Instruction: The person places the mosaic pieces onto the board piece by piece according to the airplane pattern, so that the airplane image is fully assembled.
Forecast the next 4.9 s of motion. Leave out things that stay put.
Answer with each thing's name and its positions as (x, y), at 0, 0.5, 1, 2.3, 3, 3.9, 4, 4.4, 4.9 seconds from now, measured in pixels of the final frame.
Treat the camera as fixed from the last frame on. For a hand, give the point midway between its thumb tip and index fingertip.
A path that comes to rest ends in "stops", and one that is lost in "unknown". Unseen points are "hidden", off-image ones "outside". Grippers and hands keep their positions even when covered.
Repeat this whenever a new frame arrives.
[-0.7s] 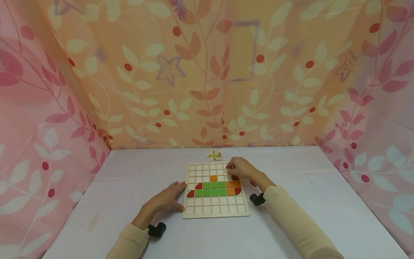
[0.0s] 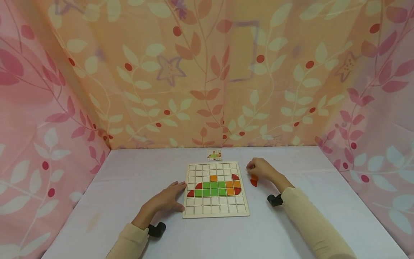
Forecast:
red quarter-circle mosaic tile: hidden (259, 173) (267, 176) (269, 177) (269, 176) (256, 170) (255, 170) (248, 167) (240, 165)
right hand: (247, 172) (256, 174) (266, 176) (268, 182) (267, 181) (254, 173) (252, 173) (246, 170) (238, 168)

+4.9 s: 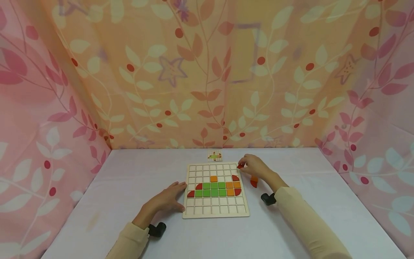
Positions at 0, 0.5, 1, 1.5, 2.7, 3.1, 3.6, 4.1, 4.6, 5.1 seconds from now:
red quarter-circle mosaic tile: (241, 166) (235, 166) (230, 165) (222, 167) (213, 171) stops
right hand: (239, 169) (233, 169) (228, 169) (220, 169) (211, 175) (211, 175) (219, 168) (231, 166) (244, 172) (253, 180)

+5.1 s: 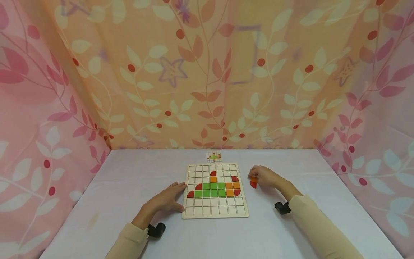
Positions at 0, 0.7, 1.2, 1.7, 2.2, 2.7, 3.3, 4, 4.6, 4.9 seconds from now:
orange square mosaic tile: (254, 180) (257, 180) (257, 180) (257, 179) (257, 179) (256, 179) (251, 180) (237, 185) (221, 193) (216, 196)
right hand: (253, 180) (255, 183) (255, 183) (255, 183) (256, 183) (255, 181) (250, 183) (235, 188) (217, 196) (213, 201)

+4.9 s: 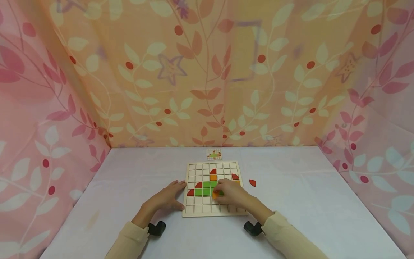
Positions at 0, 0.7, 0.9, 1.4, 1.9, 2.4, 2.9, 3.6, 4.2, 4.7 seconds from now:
right hand: (213, 199) (212, 203) (212, 203) (214, 201) (223, 192) (237, 182) (248, 182) (251, 186) stops

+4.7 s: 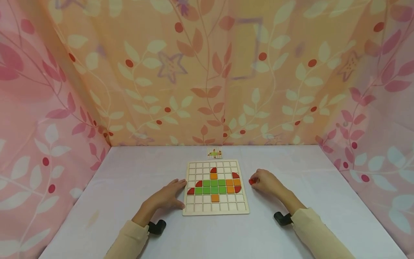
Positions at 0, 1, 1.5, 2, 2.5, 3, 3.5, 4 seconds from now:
red quarter-circle mosaic tile: (253, 181) (235, 192) (223, 198) (216, 204) stops
right hand: (251, 185) (234, 196) (222, 202) (215, 208) stops

